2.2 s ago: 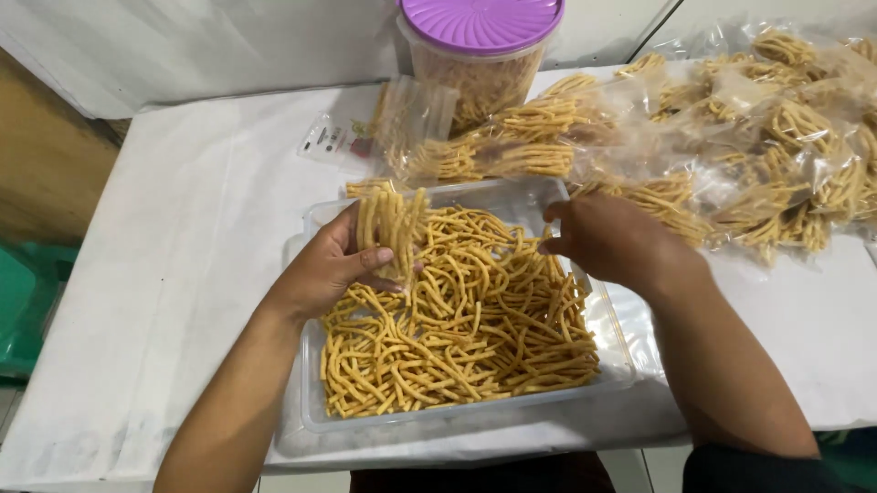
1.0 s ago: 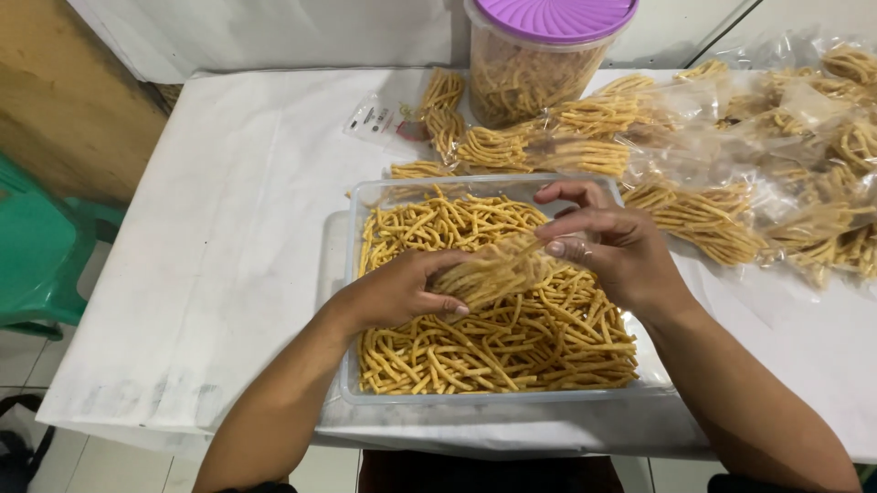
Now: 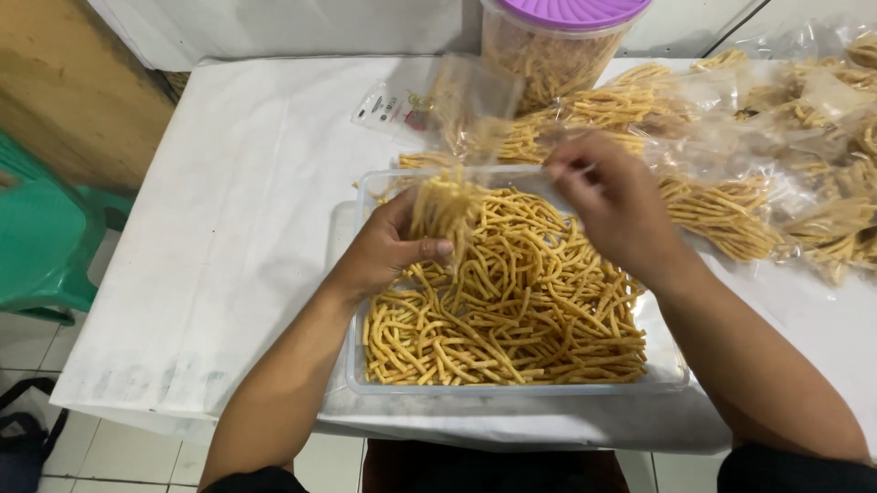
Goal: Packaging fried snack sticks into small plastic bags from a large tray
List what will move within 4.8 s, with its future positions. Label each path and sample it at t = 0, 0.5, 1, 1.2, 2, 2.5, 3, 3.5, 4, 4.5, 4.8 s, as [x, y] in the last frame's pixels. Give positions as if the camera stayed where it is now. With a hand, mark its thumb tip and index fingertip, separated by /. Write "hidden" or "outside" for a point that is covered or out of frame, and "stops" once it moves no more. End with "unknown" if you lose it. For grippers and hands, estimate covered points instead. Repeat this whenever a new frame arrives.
small clear plastic bag of snack sticks: [455, 185] [417, 164] [447, 179] [484, 216] [480, 266] [476, 216] [426, 173] [410, 167] [419, 171] [451, 192] [487, 211]
fried snack stick: hidden hidden hidden hidden hidden hidden hidden hidden hidden [546, 203] [612, 130]
left hand: [453, 247]/[454, 204] [446, 221]/[439, 189] [454, 233]/[453, 202] [463, 265]/[467, 220] [467, 292]/[486, 255] [462, 266]/[468, 237] [435, 203]/[439, 181] [425, 191]/[427, 171] [426, 196]/[428, 178] [449, 219]/[454, 200] [464, 247]/[469, 211]
right hand: [548, 177]/[549, 168] [538, 218]/[545, 192] [524, 246]/[521, 238] [657, 168]/[647, 158] [492, 242]/[493, 237] [537, 165]/[549, 187] [520, 241]/[534, 235] [536, 272]/[516, 239] [514, 213]/[499, 195] [570, 194]/[556, 182] [669, 109]/[687, 108]

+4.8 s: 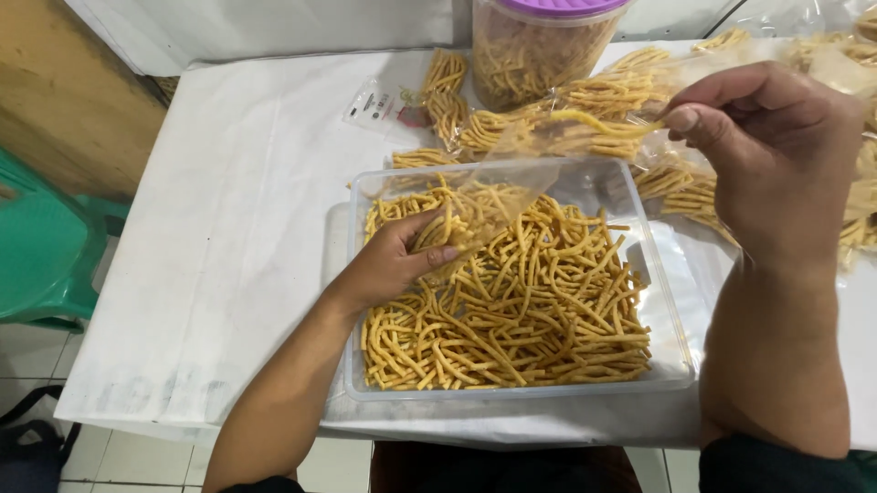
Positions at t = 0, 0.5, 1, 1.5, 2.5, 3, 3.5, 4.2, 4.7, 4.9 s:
small clear plastic bag of snack sticks: [480, 212] [489, 250] [468, 256] [459, 230] [469, 217] [468, 237] [450, 253] [412, 199] [430, 194] [424, 188]
left hand: [457, 250]/[461, 212] [466, 289]/[481, 253] [463, 282]/[472, 260] [460, 282]/[469, 250] [457, 267]/[456, 214] [461, 276]/[468, 234] [455, 278]/[465, 249] [436, 219]/[417, 182] [431, 247]/[428, 192] [428, 233]/[414, 182]
right hand: [661, 102]/[680, 100] [537, 221]/[528, 215] [462, 230]/[459, 222] [484, 199]/[490, 201] [594, 87]/[628, 29] [483, 200]/[480, 188] [443, 252]/[442, 250] [448, 226]/[450, 214] [489, 220]/[487, 199] [482, 222]/[475, 211]

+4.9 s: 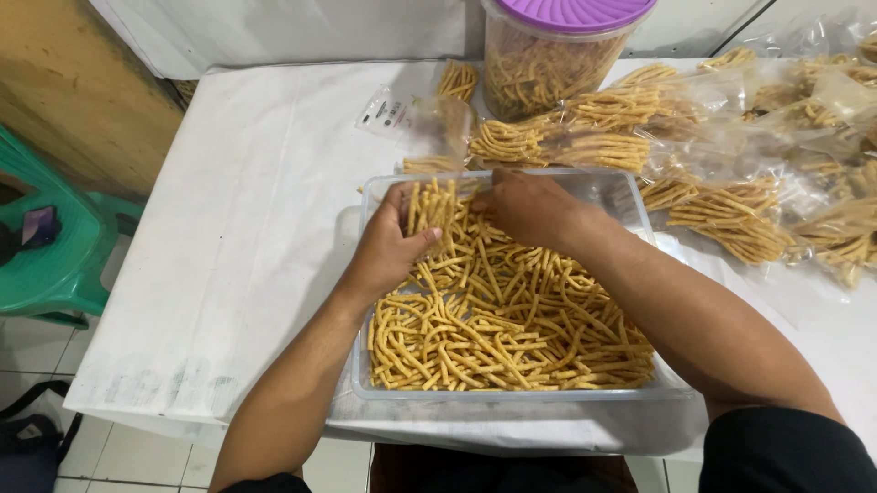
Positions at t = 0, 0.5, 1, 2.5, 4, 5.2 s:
small clear plastic bag of snack sticks: [436, 192] [437, 181] [477, 209] [465, 226] [472, 209] [463, 234]
fried snack stick: hidden [503, 134] [497, 180] hidden hidden hidden
left hand: [439, 235]/[426, 186] [440, 216]/[437, 187] [463, 247]/[469, 212] [471, 263]/[471, 230] [467, 251]/[473, 212] [466, 259]/[473, 231]
right hand: [491, 227]/[484, 216] [534, 133]/[527, 129] [539, 157]/[522, 136] [487, 176]/[523, 174] [534, 130]/[536, 120] [500, 231]/[512, 230]

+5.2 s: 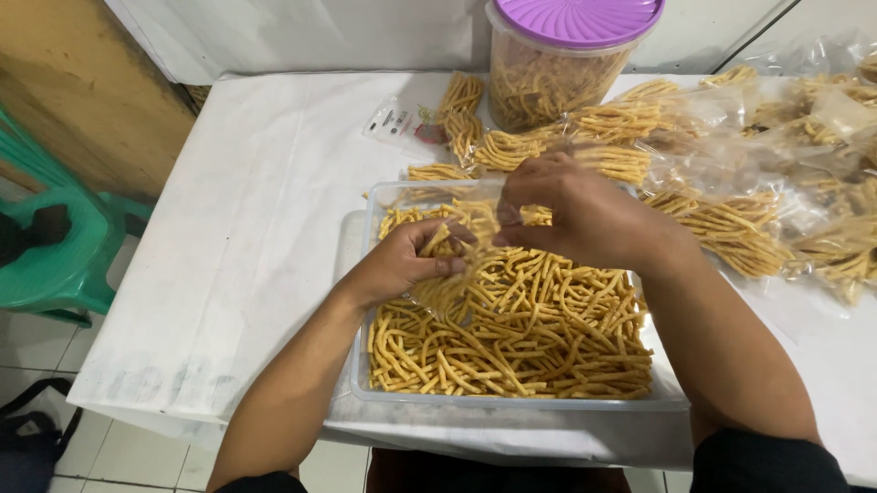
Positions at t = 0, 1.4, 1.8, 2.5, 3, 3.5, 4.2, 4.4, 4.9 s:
small clear plastic bag of snack sticks: [463, 240] [408, 173] [395, 172] [394, 173] [401, 173] [436, 179] [453, 200] [456, 207] [468, 215]
fried snack stick: hidden hidden hidden hidden hidden [551, 130] [487, 148] [471, 179] hidden
left hand: [466, 264]/[474, 237] [421, 200]/[406, 172] [405, 195]/[387, 158] [405, 204]/[385, 163] [407, 204]/[389, 161] [430, 223]/[422, 183] [442, 238]/[439, 194] [443, 241]/[437, 195] [449, 251]/[450, 208]
right hand: [499, 237]/[511, 236] [469, 276]/[477, 265] [497, 227]/[491, 225] [494, 239]/[484, 232] [467, 218]/[465, 219] [572, 121]/[566, 104] [516, 130]/[508, 123] [500, 157]/[479, 154] [551, 169]/[544, 164]

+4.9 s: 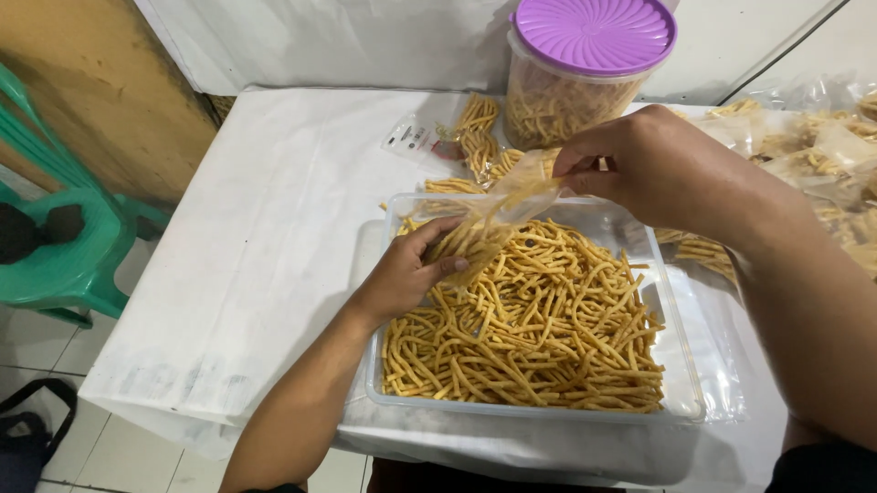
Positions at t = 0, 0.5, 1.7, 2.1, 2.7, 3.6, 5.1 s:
small clear plastic bag of snack sticks: [486, 226] [484, 255] [478, 238] [473, 249] [465, 256] [461, 277] [393, 177]
fried snack stick: hidden hidden [505, 189] [487, 219] hidden hidden hidden
left hand: [466, 260]/[468, 219] [470, 276]/[478, 236] [462, 261]/[469, 228] [466, 268]/[474, 231] [474, 276]/[476, 244] [472, 275]/[479, 268] [411, 215]/[395, 199]
right hand: [570, 185]/[562, 180] [502, 234]/[494, 231] [538, 177]/[540, 166] [511, 211]/[518, 200] [479, 193]/[453, 216] [484, 258]/[491, 261] [532, 271]/[537, 270]

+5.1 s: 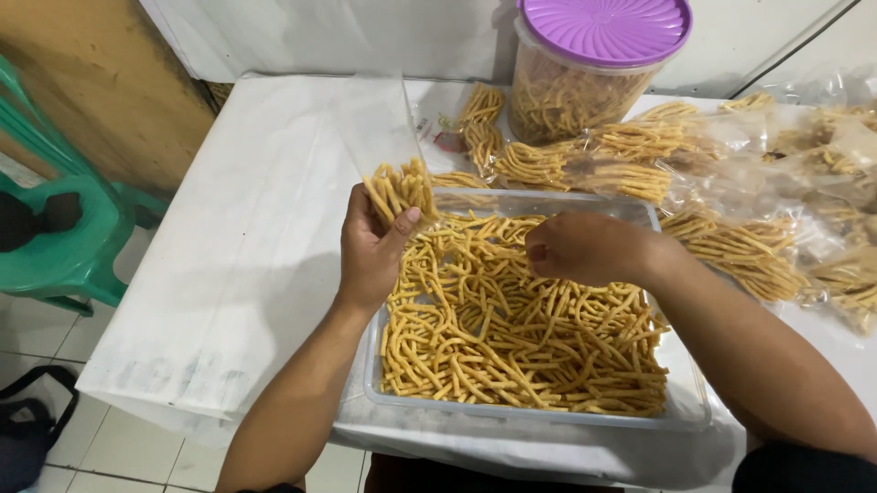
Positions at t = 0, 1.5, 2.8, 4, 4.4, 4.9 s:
small clear plastic bag of snack sticks: [395, 171] [457, 240] [426, 182] [470, 205] [457, 227] [446, 226]
left hand: [413, 211]/[397, 194] [454, 247]/[461, 216] [414, 209]/[410, 179] [442, 237]/[437, 198] [455, 245]/[452, 207] [435, 225]/[441, 197]
right hand: [537, 270]/[542, 269] [479, 211]/[468, 202] [496, 219]/[499, 225] [582, 157]/[573, 147] [478, 199]/[478, 191] [488, 153]/[471, 186]

